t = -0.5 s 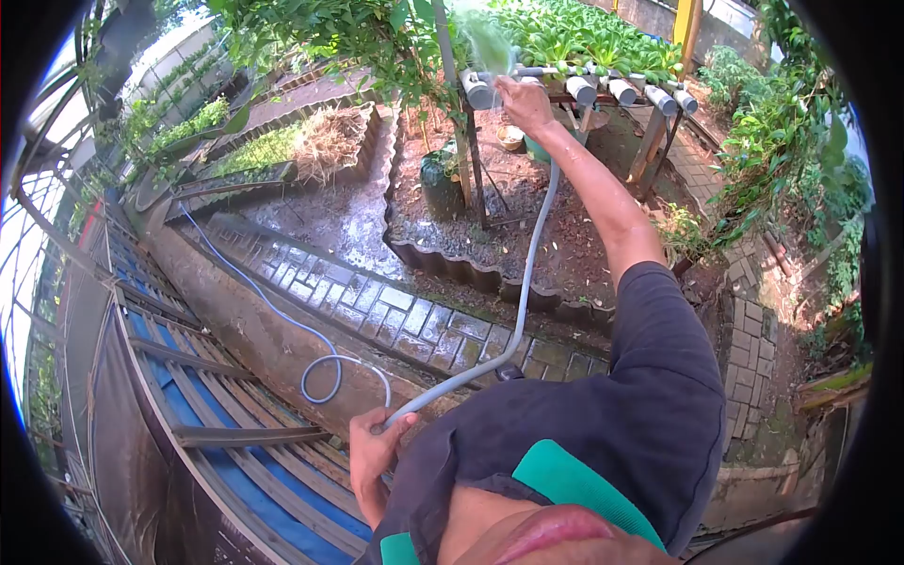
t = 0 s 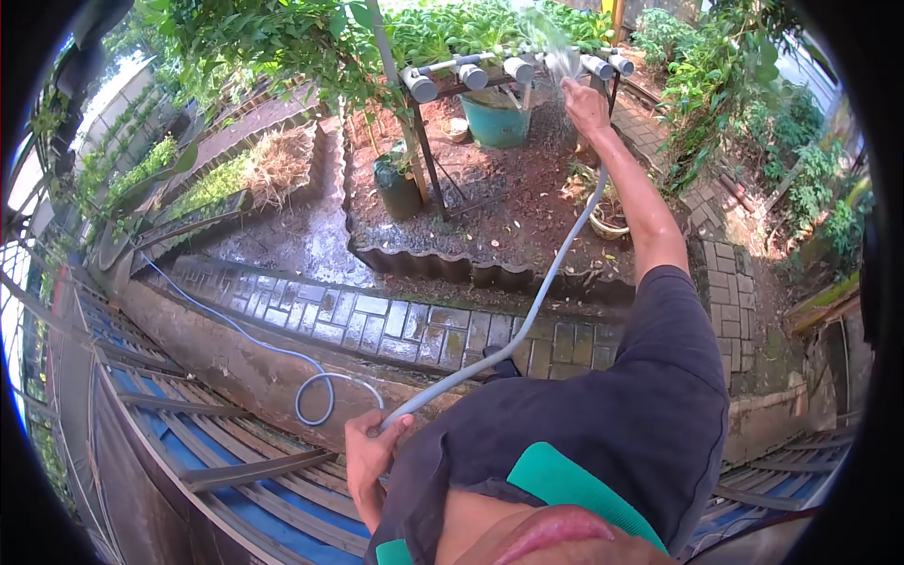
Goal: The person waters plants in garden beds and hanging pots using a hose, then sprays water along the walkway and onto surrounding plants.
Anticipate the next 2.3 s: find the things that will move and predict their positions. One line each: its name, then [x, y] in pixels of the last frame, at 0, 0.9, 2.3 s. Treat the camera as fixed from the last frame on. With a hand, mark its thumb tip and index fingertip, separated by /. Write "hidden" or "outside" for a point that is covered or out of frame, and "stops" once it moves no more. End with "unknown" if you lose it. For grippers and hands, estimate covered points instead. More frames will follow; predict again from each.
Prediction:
grey-blue garden hose: [527, 326] [420, 306] [226, 303]
left hand: [410, 418]/[401, 428] [317, 419]/[317, 431] [156, 342]/[158, 349]
right hand: [566, 86]/[562, 84] [444, 73]/[445, 71] [372, 98]/[379, 84]

